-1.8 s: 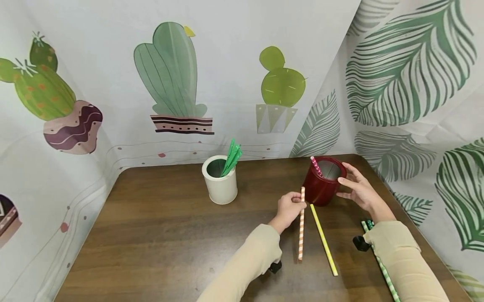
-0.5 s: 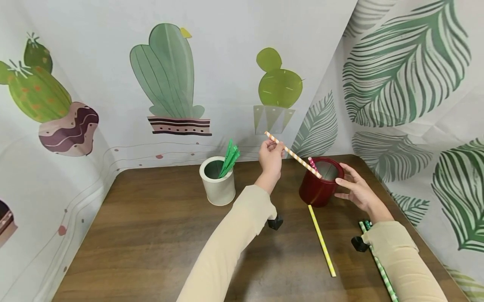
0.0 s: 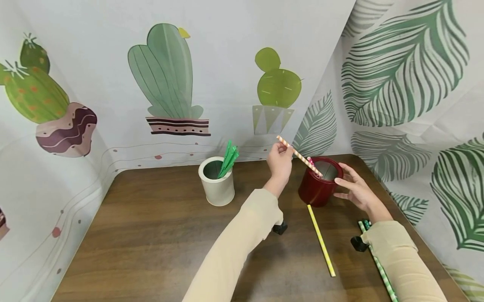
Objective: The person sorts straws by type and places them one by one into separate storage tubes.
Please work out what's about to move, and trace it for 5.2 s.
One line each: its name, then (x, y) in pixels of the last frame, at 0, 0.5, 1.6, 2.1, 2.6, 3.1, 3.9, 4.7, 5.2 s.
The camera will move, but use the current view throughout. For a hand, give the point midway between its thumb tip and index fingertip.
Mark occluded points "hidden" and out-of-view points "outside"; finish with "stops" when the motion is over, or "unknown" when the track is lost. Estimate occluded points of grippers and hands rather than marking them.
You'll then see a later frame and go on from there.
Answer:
orange and white striped straw: (300, 157) (311, 166) stops
yellow straw: (321, 240) (321, 240) (321, 240) (321, 240) (321, 240) (321, 240) (321, 240) (312, 239) (308, 235)
left hand: (291, 145) (303, 153) (312, 168) (307, 176) (311, 193) (316, 209) (320, 223) (314, 227) (314, 223)

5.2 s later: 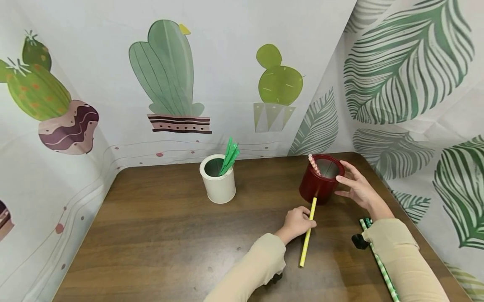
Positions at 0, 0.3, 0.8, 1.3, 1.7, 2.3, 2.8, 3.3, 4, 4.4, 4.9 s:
yellow straw: (309, 232) (307, 227) (305, 215) (302, 185) (297, 164) (295, 148) (303, 157) (315, 165) stops
left hand: (314, 220) (313, 216) (308, 203) (301, 173) (293, 152) (291, 140) (301, 150) (315, 160) (316, 170) (308, 175) (309, 171)

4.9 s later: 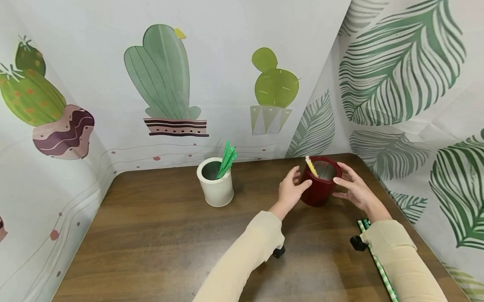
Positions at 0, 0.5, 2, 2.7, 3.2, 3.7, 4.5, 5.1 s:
black and white striped straw: hidden hidden hidden (387, 254) (387, 254) (388, 254) (399, 250) (381, 214)
right hand: (337, 170) (337, 171) (337, 178) (368, 207) (380, 220) (379, 224) (386, 225) (377, 188)

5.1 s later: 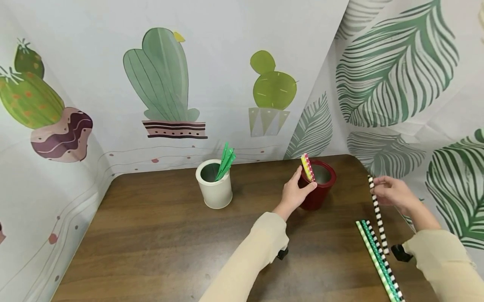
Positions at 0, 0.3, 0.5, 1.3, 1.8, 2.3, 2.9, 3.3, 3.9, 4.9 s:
black and white striped straw: (378, 215) (365, 194) (357, 181) (343, 155) (328, 169) (324, 172) (330, 172) stops
right hand: (374, 188) (367, 167) (363, 154) (361, 138) (340, 152) (331, 161) (342, 163) (360, 169) (375, 196) (377, 230)

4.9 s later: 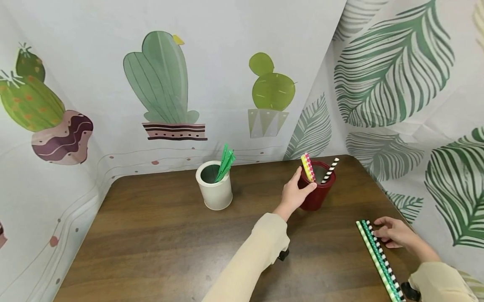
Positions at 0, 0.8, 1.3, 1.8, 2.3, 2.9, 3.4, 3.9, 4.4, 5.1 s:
black and white striped straw: (384, 258) (388, 255) (389, 236) (377, 207) (367, 176) (355, 156) (338, 167) (329, 174) stops
right hand: (376, 230) (378, 233) (381, 213) (383, 183) (381, 155) (375, 143) (355, 157) (340, 166) (337, 169) (367, 182)

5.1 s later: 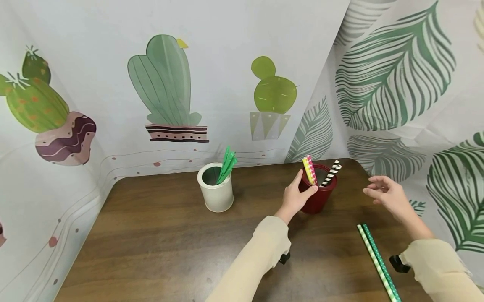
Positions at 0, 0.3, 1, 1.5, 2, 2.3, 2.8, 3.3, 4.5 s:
green polka-dot straw: (382, 262) (382, 262) (382, 262) (382, 262) (386, 261) (386, 260) (383, 241) (374, 209) (346, 165)
right hand: (368, 186) (376, 201) (375, 229) (372, 235) (372, 237) (373, 236) (377, 215) (384, 183) (364, 155)

